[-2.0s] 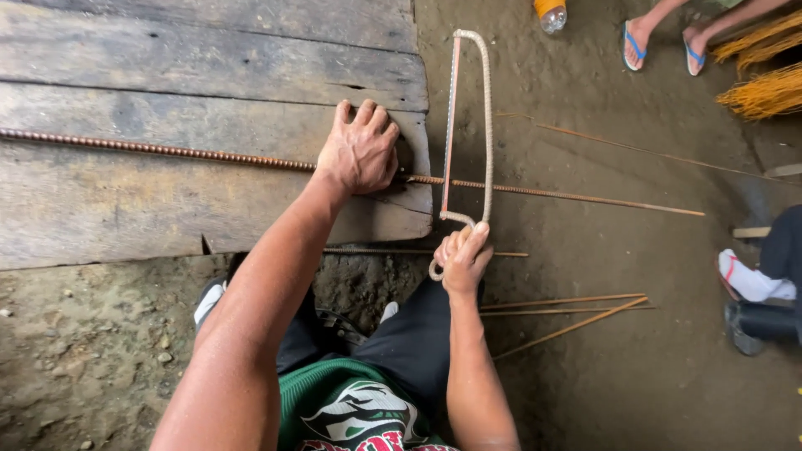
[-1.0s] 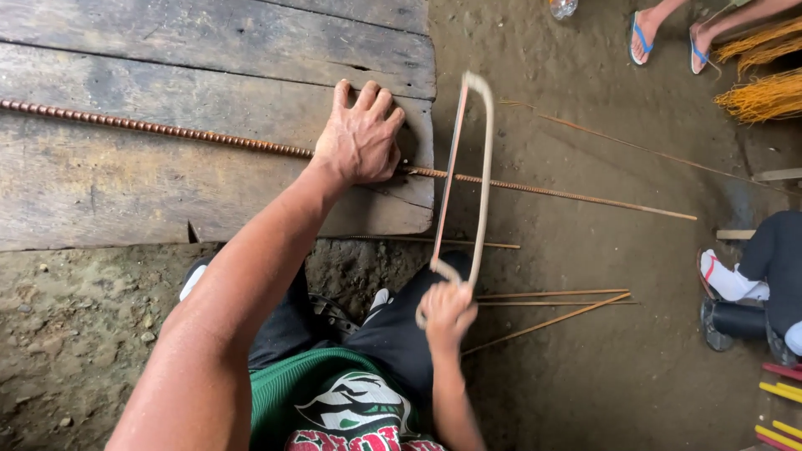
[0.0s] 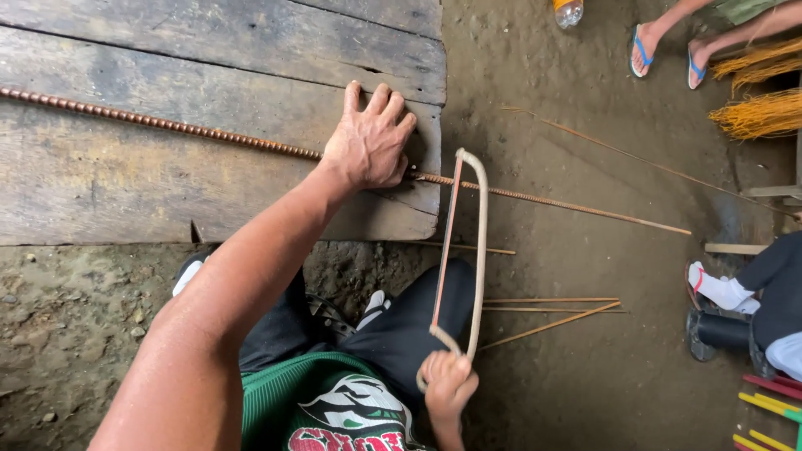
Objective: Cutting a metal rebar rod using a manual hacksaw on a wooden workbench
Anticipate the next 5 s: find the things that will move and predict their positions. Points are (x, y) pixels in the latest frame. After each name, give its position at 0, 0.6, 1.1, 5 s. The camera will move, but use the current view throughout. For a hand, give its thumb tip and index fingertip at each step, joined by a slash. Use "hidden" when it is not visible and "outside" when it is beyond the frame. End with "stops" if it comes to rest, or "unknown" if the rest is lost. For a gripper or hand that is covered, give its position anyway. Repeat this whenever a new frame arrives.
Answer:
metal-framed hacksaw: (461, 266) (464, 235) (480, 142) (459, 255)
left hand: (405, 156)/(400, 122) (404, 155)/(403, 115) (399, 155)/(402, 112) (410, 139)/(421, 101)
right hand: (465, 353)/(451, 370) (466, 336)/(446, 343) (488, 229)/(468, 240) (459, 343)/(456, 356)

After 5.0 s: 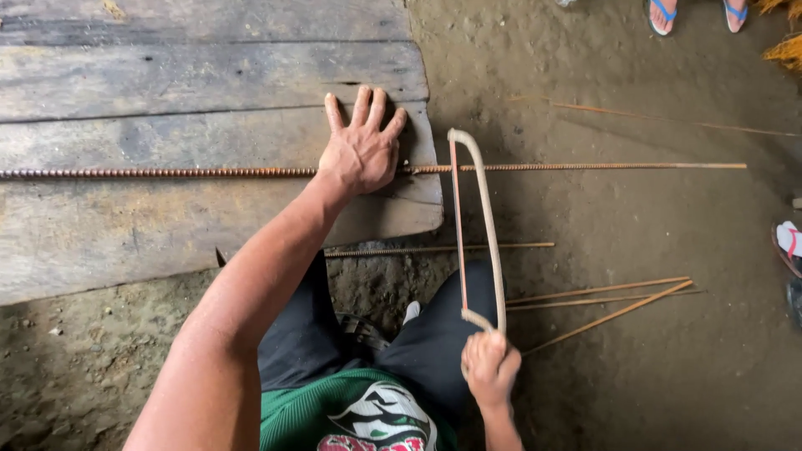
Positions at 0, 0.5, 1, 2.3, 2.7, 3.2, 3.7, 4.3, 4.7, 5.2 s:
metal-framed hacksaw: (477, 248) (475, 266) (499, 168) (477, 237) (477, 205) (476, 242) (479, 254) (524, 150) (518, 174) (514, 159)
left hand: (398, 142)/(403, 105) (398, 143)/(404, 106) (400, 144)/(403, 113) (395, 142)/(401, 103) (394, 148)/(401, 108) (389, 144)/(400, 106) (393, 147)/(400, 104) (393, 145)/(385, 131) (393, 146)/(387, 137) (340, 259)/(349, 260)
right hand: (491, 338)/(491, 351) (485, 347)/(488, 368) (490, 261)/(480, 281) (495, 327)/(488, 351) (505, 281)/(487, 300) (499, 323)/(486, 341) (488, 339)/(488, 344) (513, 225)/(495, 257) (499, 247)/(475, 277) (498, 241)/(474, 272)

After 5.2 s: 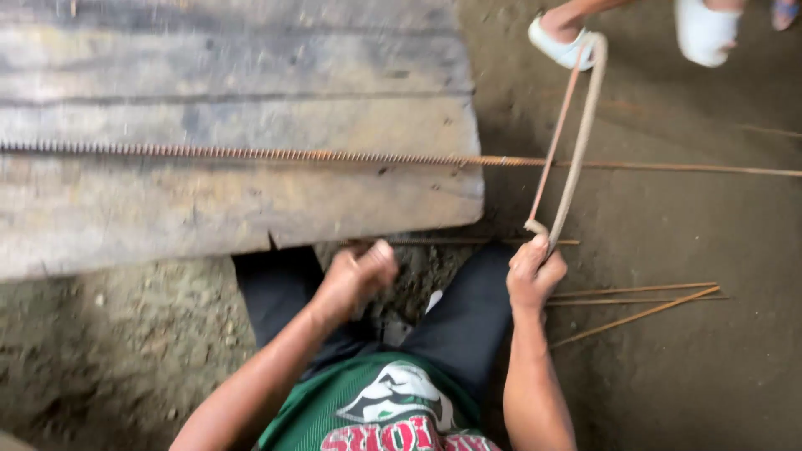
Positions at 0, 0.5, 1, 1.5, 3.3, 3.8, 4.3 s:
metal-framed hacksaw: (564, 155) (534, 178) (549, 174) (562, 188) (511, 194) (519, 144) (505, 267)
left hand: (384, 246)/(388, 248) (294, 220)/(293, 227) (383, 256)/(375, 271) (453, 131)/(443, 95) (437, 132)/(442, 97) stops
right hand: (542, 237)/(513, 266) (496, 265)/(506, 289) (513, 273)/(511, 294) (539, 289)/(520, 313) (496, 293)/(502, 293) (515, 244)/(509, 235) (511, 356)/(498, 378)

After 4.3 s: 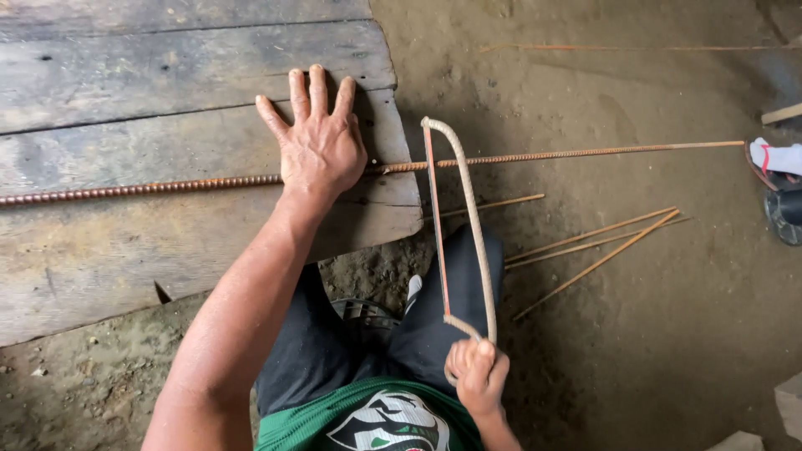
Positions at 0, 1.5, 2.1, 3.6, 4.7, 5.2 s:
metal-framed hacksaw: (461, 244) (457, 241) (449, 162) (456, 202) (450, 212) (462, 234)
left hand: (346, 124)/(347, 79) (365, 171)/(365, 155) (365, 174)/(365, 159) (366, 172)/(369, 155) (372, 161)/(373, 147) (370, 163)/(370, 149)
right hand: (483, 335)/(474, 359) (482, 351)/(467, 365) (468, 276)/(450, 298) (481, 310)/(453, 330) (470, 318)/(461, 345) (492, 336)/(479, 364)

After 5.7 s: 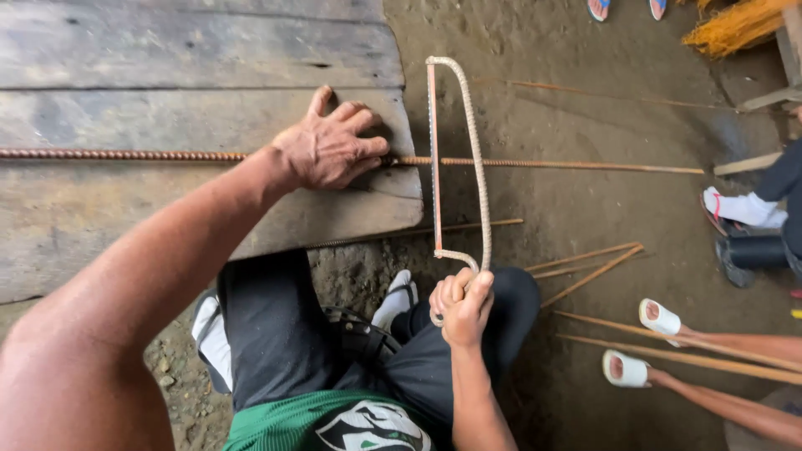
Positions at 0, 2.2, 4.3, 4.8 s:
metal-framed hacksaw: (459, 185) (454, 212) (462, 249) (456, 195)
right hand: (486, 274)/(460, 304) (485, 320)/(471, 309) (481, 347)/(464, 367) (483, 285)/(455, 314)

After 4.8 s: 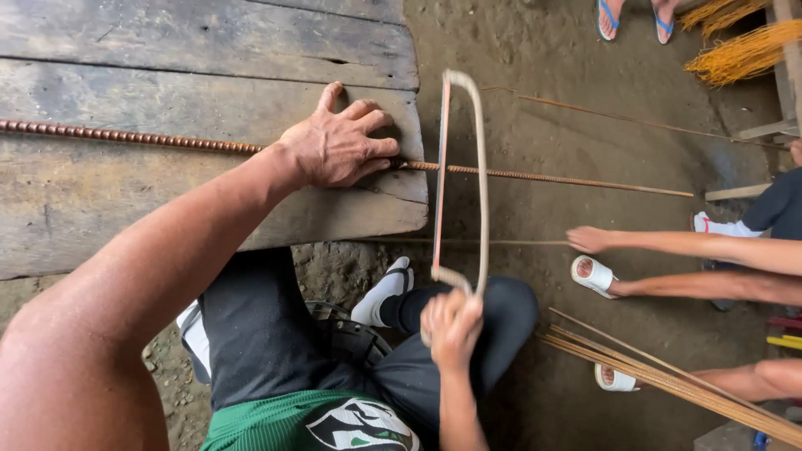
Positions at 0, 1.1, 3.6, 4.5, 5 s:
metal-framed hacksaw: (461, 203) (464, 174) (454, 156) (468, 162) (459, 167)
left hand: (386, 165)/(390, 150) (390, 163)/(387, 151) (366, 138)/(374, 111) (365, 133)/(360, 109) (357, 115)/(361, 96)
right hand: (482, 295)/(452, 323) (481, 266)/(461, 285) (461, 249)/(450, 265) (475, 263)/(445, 281) (469, 251)/(446, 282)

